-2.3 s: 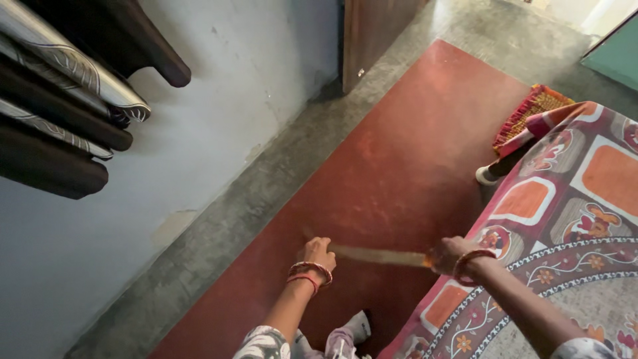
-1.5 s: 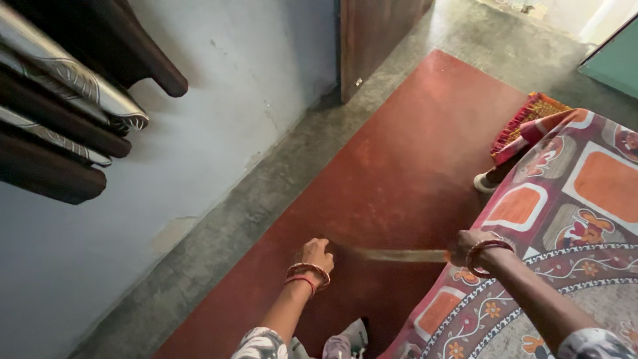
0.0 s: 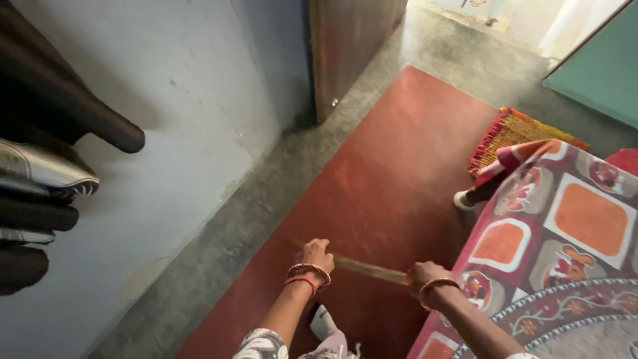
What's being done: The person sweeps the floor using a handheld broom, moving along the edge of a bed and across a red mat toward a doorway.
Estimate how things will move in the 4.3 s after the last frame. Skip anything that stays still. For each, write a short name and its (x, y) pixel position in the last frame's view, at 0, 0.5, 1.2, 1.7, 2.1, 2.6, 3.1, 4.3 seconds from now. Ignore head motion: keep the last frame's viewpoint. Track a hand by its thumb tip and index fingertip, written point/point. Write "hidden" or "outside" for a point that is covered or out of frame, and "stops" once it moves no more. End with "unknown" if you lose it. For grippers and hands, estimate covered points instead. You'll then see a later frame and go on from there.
straw hand broom with orange handle: (364, 268) (351, 226) (387, 170) (418, 163) (424, 198) (422, 159) (441, 165) (450, 201)
left hand: (327, 254)/(325, 241) (322, 239)/(321, 228) (338, 212)/(334, 203) (367, 196)/(362, 189) (375, 194)/(368, 186) (378, 194)/(373, 187) (371, 196)/(366, 187) (368, 187)/(363, 179)
right hand: (412, 279)/(414, 282) (398, 250)/(397, 252) (431, 190)/(435, 196) (460, 178)/(464, 181) (471, 181)/(471, 183) (478, 167)/(479, 169) (486, 169)/(487, 169) (465, 220)/(469, 227)

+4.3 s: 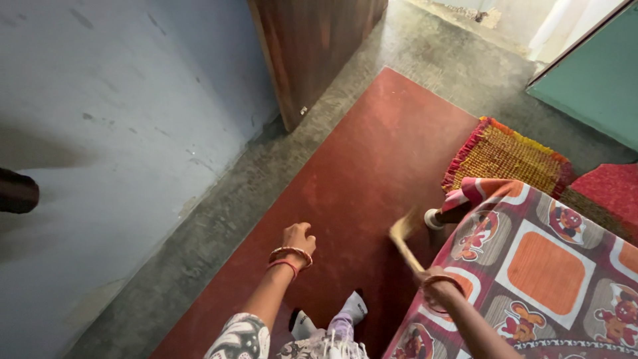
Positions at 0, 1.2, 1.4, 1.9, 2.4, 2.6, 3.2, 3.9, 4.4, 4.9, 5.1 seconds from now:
straw hand broom with orange handle: (405, 249) (413, 189) (425, 220) (372, 174) (349, 172) (320, 177) (326, 186) (247, 225) (281, 166) (243, 178) (267, 158)
left hand: (311, 236)/(307, 225) (413, 232)/(414, 242) (412, 239)/(413, 245) (387, 213)/(389, 214) (362, 218)/(368, 227) (356, 211)/(365, 219) (349, 210)/(367, 215) (294, 220)/(306, 224) (287, 195)/(301, 202) (269, 195)/(289, 197) (279, 186)/(297, 188)
right hand: (417, 275)/(421, 281) (399, 249)/(403, 255) (398, 254)/(402, 260) (378, 228)/(383, 232) (359, 213)/(364, 217) (351, 213)/(356, 216) (351, 214)/(356, 223) (439, 173)/(438, 189) (425, 167)/(411, 193) (423, 164)/(407, 178) (414, 165)/(403, 178)

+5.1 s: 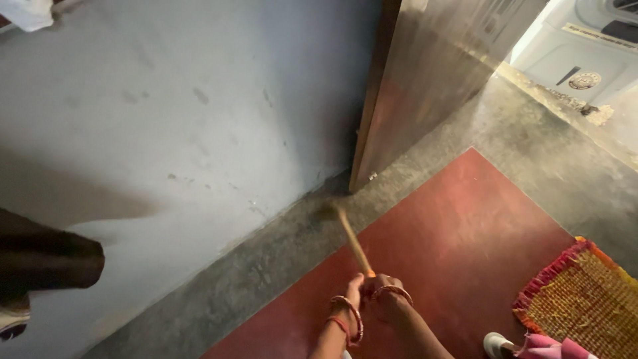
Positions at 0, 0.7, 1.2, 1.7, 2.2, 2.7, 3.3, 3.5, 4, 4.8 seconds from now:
straw hand broom with orange handle: (351, 237) (365, 242) (388, 248) (469, 238) (439, 294) (523, 234) (533, 270) (538, 248) (569, 276) (599, 277)
left hand: (359, 275)/(376, 282) (386, 270)/(397, 285) (431, 264)/(439, 283) (490, 272)/(491, 280) (491, 285)/(498, 301) (526, 271)/(535, 280) (561, 291)/(573, 305) (571, 288)/(585, 300) (585, 305)/(598, 320) (591, 311)/(588, 329)
right hand: (536, 318)/(511, 320) (480, 300)/(479, 298) (524, 330)/(516, 318) (506, 281)/(503, 285) (516, 303)/(516, 303) (565, 284)/(564, 287) (583, 310)/(590, 313) (598, 305)/(596, 306) (625, 323)/(631, 328) outside

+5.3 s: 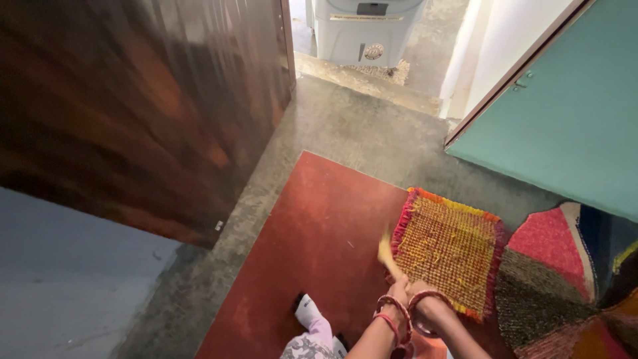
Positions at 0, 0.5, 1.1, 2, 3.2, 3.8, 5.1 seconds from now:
straw hand broom with orange handle: (389, 261) (351, 228) (355, 230) (354, 202) (369, 213) (398, 199) (357, 154)
left hand: (404, 275)/(419, 282) (381, 257)/(391, 264) (375, 253)/(383, 262) (375, 238)/(383, 250) (375, 222)/(381, 232) (370, 202)/(372, 214) (377, 159)/(377, 169)
right hand: (412, 298)/(415, 305) (380, 266)/(385, 270) (379, 262)/(383, 267) (378, 245)/(380, 249) (375, 244)/(386, 252) (400, 224)/(402, 229) (398, 161)/(401, 158)

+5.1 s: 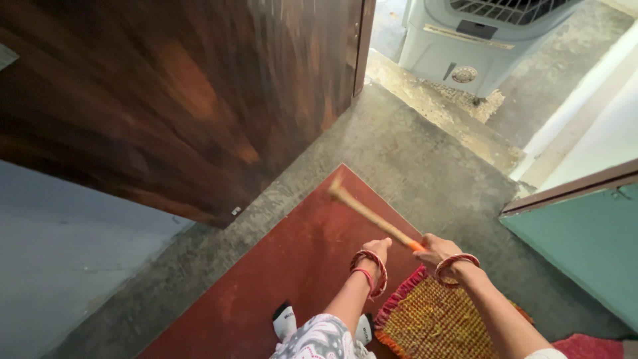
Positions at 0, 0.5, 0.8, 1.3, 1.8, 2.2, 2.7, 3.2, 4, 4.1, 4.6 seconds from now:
straw hand broom with orange handle: (373, 216) (358, 263) (388, 217) (381, 254) (340, 255) (351, 213) (338, 223) (317, 218) (360, 164) (357, 185) (406, 150)
left hand: (389, 240)/(387, 247) (399, 261)/(395, 269) (403, 259)/(400, 266) (403, 257)/(402, 264) (395, 253)/(395, 262) (384, 238)/(387, 248) (376, 225)/(385, 237) (371, 209)/(379, 222) (387, 193)/(393, 199) (395, 195)/(404, 201) (429, 181)/(432, 190)
right hand: (415, 254)/(422, 249) (421, 280)/(415, 273) (424, 264)/(423, 254) (440, 280)/(439, 275) (400, 274)/(402, 272) (388, 249)/(391, 244) (379, 239)/(386, 239) (372, 220)/(377, 219) (391, 190)/(397, 193) (399, 200)/(404, 199) (446, 173)/(447, 173)

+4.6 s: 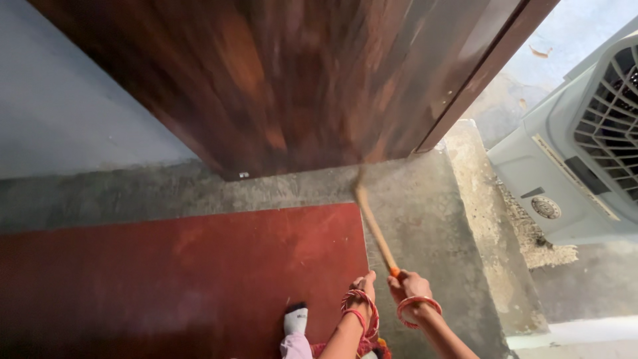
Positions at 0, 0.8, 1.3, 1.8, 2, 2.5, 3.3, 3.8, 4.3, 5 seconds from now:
straw hand broom with orange handle: (374, 226) (367, 257) (358, 299) (345, 333) (387, 317) (367, 308) (388, 261) (308, 238) (361, 204) (375, 197)
left hand: (370, 272)/(371, 280) (382, 299)/(381, 309) (381, 333)/(376, 344) (391, 346)/(385, 351) (400, 346)/(391, 353) (402, 329)/(392, 337) (393, 294)/(385, 303) (354, 265)/(354, 280) (346, 240)/(338, 251) (340, 219)/(330, 231)
right hand: (390, 278)/(395, 278) (398, 308)/(401, 306) (391, 345)/(400, 352) outside outside (419, 357)/(424, 357) (407, 312)/(412, 316) (347, 280)/(354, 285) (362, 253)/(367, 255) (373, 241)/(376, 254)

